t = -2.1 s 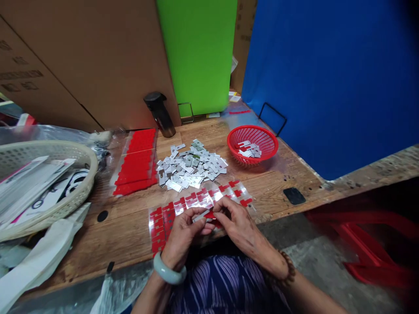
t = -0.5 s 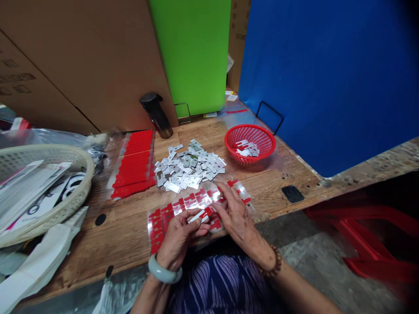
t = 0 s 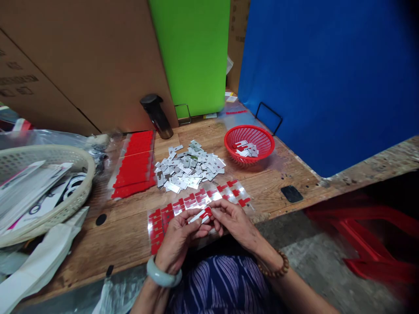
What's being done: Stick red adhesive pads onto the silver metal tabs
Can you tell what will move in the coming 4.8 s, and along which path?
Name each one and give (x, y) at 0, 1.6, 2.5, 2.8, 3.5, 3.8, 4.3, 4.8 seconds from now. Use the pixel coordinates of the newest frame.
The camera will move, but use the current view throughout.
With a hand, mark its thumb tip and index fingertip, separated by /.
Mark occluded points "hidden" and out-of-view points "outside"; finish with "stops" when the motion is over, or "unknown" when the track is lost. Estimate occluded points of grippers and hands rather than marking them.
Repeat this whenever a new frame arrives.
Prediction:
clear sheet of red adhesive pads: (198, 205) (198, 205) (198, 205) (198, 205) (198, 205) (198, 205) (201, 215) (211, 207)
silver metal tab with red pad: (200, 216) (200, 225) hidden hidden hidden hidden hidden hidden
left hand: (205, 220)/(203, 211) (211, 224)/(209, 220) unknown
right hand: (211, 209)/(208, 211) (206, 218)/(212, 220) (256, 190)/(253, 178) (257, 191)/(254, 180) (255, 191)/(253, 180) (255, 191)/(253, 180) (245, 195)/(242, 186) (244, 195)/(242, 187)

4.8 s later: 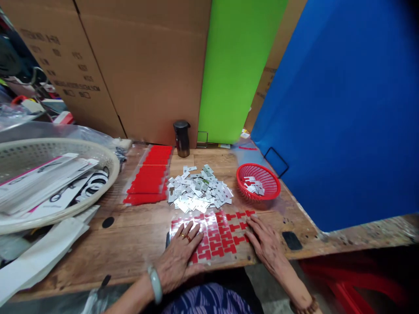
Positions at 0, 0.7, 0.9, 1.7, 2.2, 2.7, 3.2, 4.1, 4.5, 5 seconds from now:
silver metal tab: hidden hidden (230, 193) (208, 241) (213, 252) (204, 222) (207, 216) (207, 214) (207, 211) (204, 224)
red adhesive pad: hidden hidden hidden hidden hidden hidden hidden hidden (222, 217) (217, 226)
right hand: (249, 231)/(246, 222) (224, 200)/(223, 195) (231, 192)/(228, 194) (214, 243)/(211, 231) (218, 251)/(217, 239) (226, 213)/(223, 212) (226, 213)/(223, 212) (224, 215)/(224, 218) (226, 214)/(227, 217) (223, 225)/(226, 227)

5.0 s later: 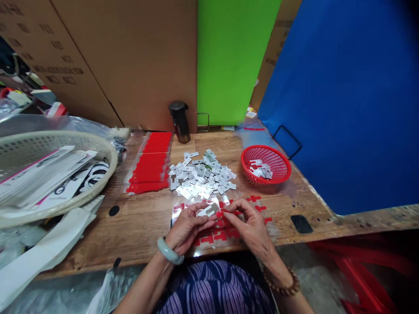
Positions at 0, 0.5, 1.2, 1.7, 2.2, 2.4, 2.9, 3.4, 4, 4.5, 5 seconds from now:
silver metal tab: (206, 211) (206, 223) (207, 223) (208, 222) (207, 223) (207, 223) (207, 221) (205, 219) (206, 223) stops
red adhesive pad: (220, 214) (213, 224) stops
left hand: (211, 219)/(208, 206) (214, 231)/(211, 217) (214, 232)/(212, 217) (215, 231)/(212, 217) (214, 231)/(212, 217) (215, 231)/(213, 217) (215, 227)/(212, 217) stops
right hand: (226, 212)/(230, 214) (220, 221)/(221, 225) (220, 222)/(221, 225) (221, 222)/(221, 225) (221, 222)/(221, 225) (220, 221)/(221, 226) (220, 222)/(220, 226) (216, 224)/(217, 228) (221, 219)/(220, 222) stops

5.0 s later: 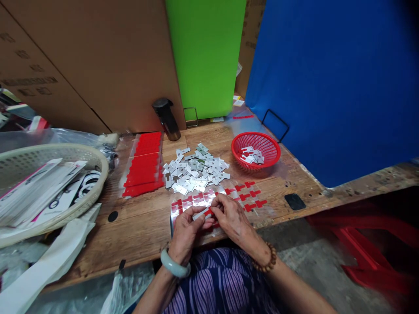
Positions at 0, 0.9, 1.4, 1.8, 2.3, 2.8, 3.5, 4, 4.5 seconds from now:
silver metal tab: (202, 215) (202, 218) (201, 217) (202, 219) (212, 210) hidden hidden hidden hidden
silver metal tab: hidden hidden hidden hidden hidden hidden (213, 189) (206, 216) (216, 220)
red adhesive pad: (208, 213) (208, 217) (207, 217) (209, 219) (217, 210) hidden hidden hidden hidden
left hand: (209, 213)/(206, 208) (210, 217)/(207, 211) (209, 219)/(206, 213) (212, 219)/(210, 214) (211, 215)/(209, 210) (208, 212)/(206, 208) (208, 205)/(209, 202) (209, 212)/(208, 217) (216, 219)/(217, 224)
right hand: (216, 208)/(215, 210) (210, 205)/(212, 216) (211, 205)/(213, 217) (210, 213)/(215, 220) (221, 205)/(227, 207) (227, 179)/(225, 174) (219, 197)/(221, 195) (217, 206)/(214, 205) (220, 216)/(217, 209)

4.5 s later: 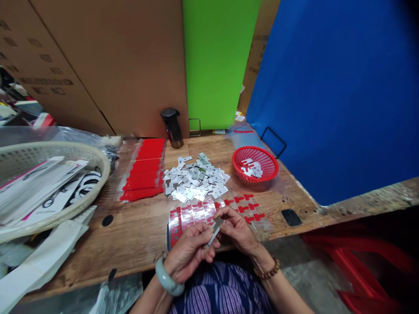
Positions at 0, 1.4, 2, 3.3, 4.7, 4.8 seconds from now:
silver metal tab: (215, 230) (202, 216) (205, 215) (204, 214) (207, 223) (206, 223)
red adhesive pad: hidden hidden hidden (217, 214) (211, 223) (211, 222)
left hand: (216, 230)/(217, 235) (206, 216)/(202, 213) (212, 217)/(205, 215) (207, 221)/(204, 212) (213, 231)/(209, 218) (212, 231)/(209, 218)
right hand: (220, 226)/(217, 219) (227, 208)/(223, 209) (224, 208)/(220, 208) (221, 211)/(225, 214) (219, 221)/(218, 223) (219, 221)/(218, 223)

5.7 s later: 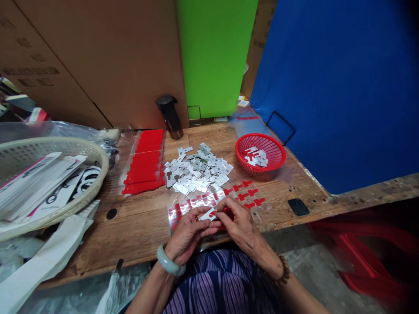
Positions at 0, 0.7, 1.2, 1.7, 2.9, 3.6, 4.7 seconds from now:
silver metal tab: (208, 215) (203, 213) (202, 213) (203, 215) (206, 218) (206, 222) (247, 160)
red adhesive pad: (212, 214) (210, 212) (210, 212) (210, 213) (215, 215) (214, 219) (249, 161)
left hand: (214, 222)/(211, 209) (213, 214)/(209, 209) (211, 214)/(207, 208) (211, 216)/(207, 210) (212, 220)/(209, 213) (213, 221)/(210, 216) (207, 212)/(204, 206)
right hand: (221, 213)/(220, 215) (217, 214)/(215, 218) (218, 211)/(216, 216) (217, 210)/(215, 213) (227, 202)/(222, 205) (217, 211)/(218, 219) (247, 173)/(244, 173)

